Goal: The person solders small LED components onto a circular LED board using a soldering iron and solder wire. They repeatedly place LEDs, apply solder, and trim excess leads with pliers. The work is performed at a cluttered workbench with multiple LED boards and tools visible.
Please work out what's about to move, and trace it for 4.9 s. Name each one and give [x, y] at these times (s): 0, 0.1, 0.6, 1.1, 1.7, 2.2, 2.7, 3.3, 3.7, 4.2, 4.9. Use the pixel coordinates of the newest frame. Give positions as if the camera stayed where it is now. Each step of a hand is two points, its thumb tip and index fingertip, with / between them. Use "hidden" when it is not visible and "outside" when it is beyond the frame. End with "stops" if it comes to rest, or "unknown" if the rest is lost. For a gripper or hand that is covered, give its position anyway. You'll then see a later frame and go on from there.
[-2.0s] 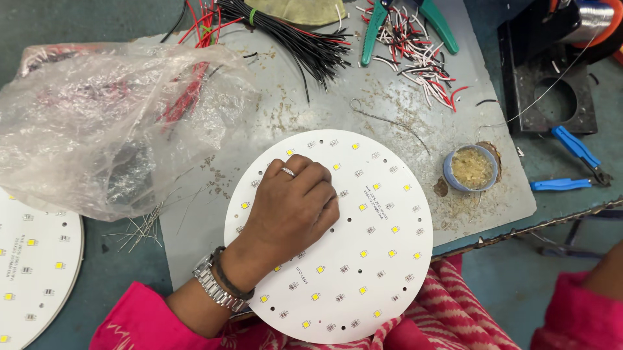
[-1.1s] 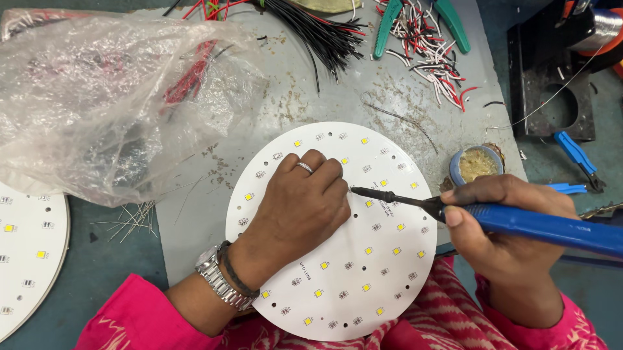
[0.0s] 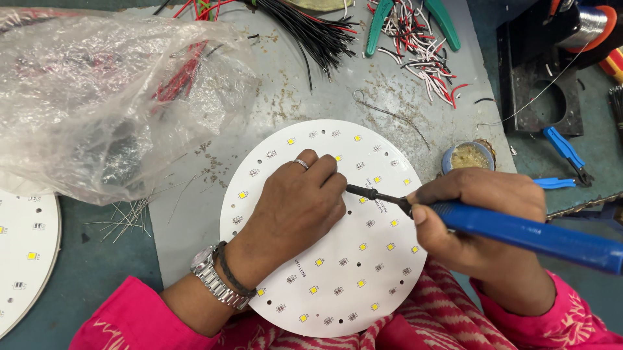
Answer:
blue soldering iron: [482, 222] [484, 217] [488, 213] [485, 215] [498, 212] [490, 217] [481, 219] [508, 205] [536, 202] outside hidden
blue-handled cutting pliers: [565, 165] [565, 165] [565, 165] [565, 165] [565, 165] [565, 165] [565, 165] [565, 165] [565, 165] [565, 165] [543, 174]
left hand: [331, 197]/[327, 199] [332, 197]/[326, 199] [333, 199]/[327, 198] [330, 195]/[321, 200] [331, 199]/[323, 201] [329, 201]/[324, 196] [331, 199]/[322, 201] [330, 200]/[323, 200] [321, 200]/[324, 191] [337, 193]/[332, 187] [334, 194]/[330, 187]
right hand: [413, 203]/[425, 200] [416, 200]/[429, 194] [424, 196]/[438, 193] [418, 198]/[429, 195] [438, 192]/[448, 189] [424, 199]/[434, 194] [415, 201]/[427, 198] [449, 185]/[456, 180] [499, 196]/[501, 188] outside [510, 186]/[554, 148]

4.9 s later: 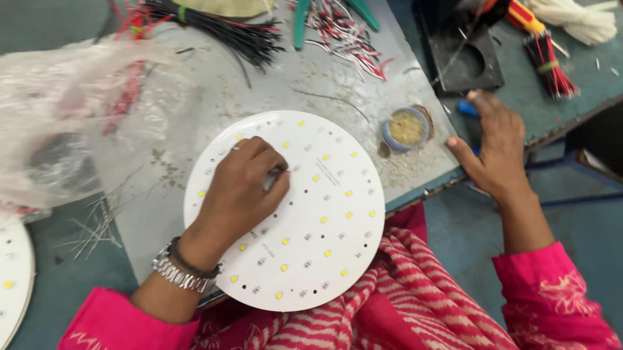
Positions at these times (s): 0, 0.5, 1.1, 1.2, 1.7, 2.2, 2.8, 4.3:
blue-handled cutting pliers: [472, 124] [481, 148] [315, 149] [313, 151] [309, 155] [448, 139] [481, 109] [510, 132]
round white LED board: [284, 210] [284, 210] [284, 210] [284, 210] [284, 210] [284, 210] [287, 204] [290, 194]
left hand: [285, 176]/[280, 170] [282, 179]/[276, 178] [278, 178]/[277, 179] [279, 178]/[278, 180] [279, 183]/[278, 183] [280, 176]/[275, 176] [280, 164]/[274, 158] [258, 264]/[253, 254]
right hand: [448, 141]/[475, 99] [573, 136]/[508, 119] [376, 116]/[314, 121] [371, 119]/[312, 122] [350, 119]/[309, 130] [541, 135]/[475, 115] [476, 111]/[480, 92] [398, 153]/[460, 85]

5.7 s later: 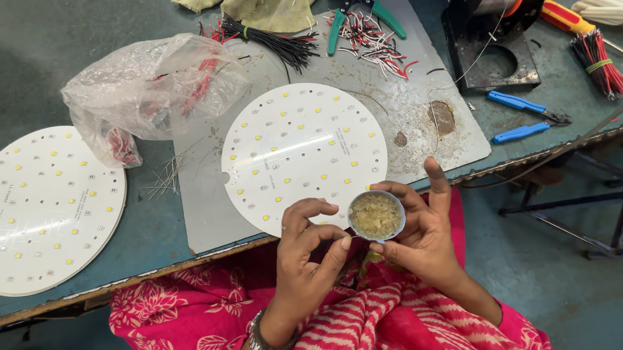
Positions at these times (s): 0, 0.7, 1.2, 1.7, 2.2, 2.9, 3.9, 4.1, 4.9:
small blue flux cup: [376, 216] [376, 221] [373, 236] [371, 238] [378, 229] [391, 228] [390, 234] [386, 239] [392, 241]
small component with thin wire lead: [348, 232] [344, 230] [340, 232] [342, 228] [348, 229] [351, 234] [353, 240] stops
left hand: [348, 244]/[343, 238] [341, 239]/[336, 235] [337, 239]/[332, 234] [339, 234]/[333, 231] [344, 236]/[339, 230] [344, 241]/[339, 238] [345, 246]/[341, 246] stops
right hand: [375, 245]/[410, 176] [378, 251]/[425, 172] [370, 258]/[431, 228] [373, 258]/[422, 230] [380, 256]/[430, 178] [394, 255]/[448, 173] [399, 261]/[443, 181] [397, 264]/[437, 185] [404, 265]/[444, 188]

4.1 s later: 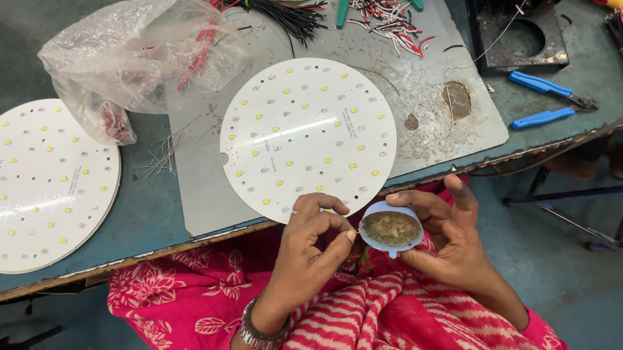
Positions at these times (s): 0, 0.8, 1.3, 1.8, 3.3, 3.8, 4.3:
small blue flux cup: [391, 227] [397, 230] [393, 236] [435, 188] [439, 107] stops
left hand: [351, 237]/[346, 235] [349, 238]/[346, 238] [347, 239]/[343, 241] [319, 227]/[314, 224] [219, 218]/[214, 217] [189, 246]/[186, 243] [198, 251]/[196, 248]
right hand: [401, 253]/[450, 173] [409, 254]/[457, 176] [405, 259]/[452, 181] [433, 218]/[512, 139] unknown

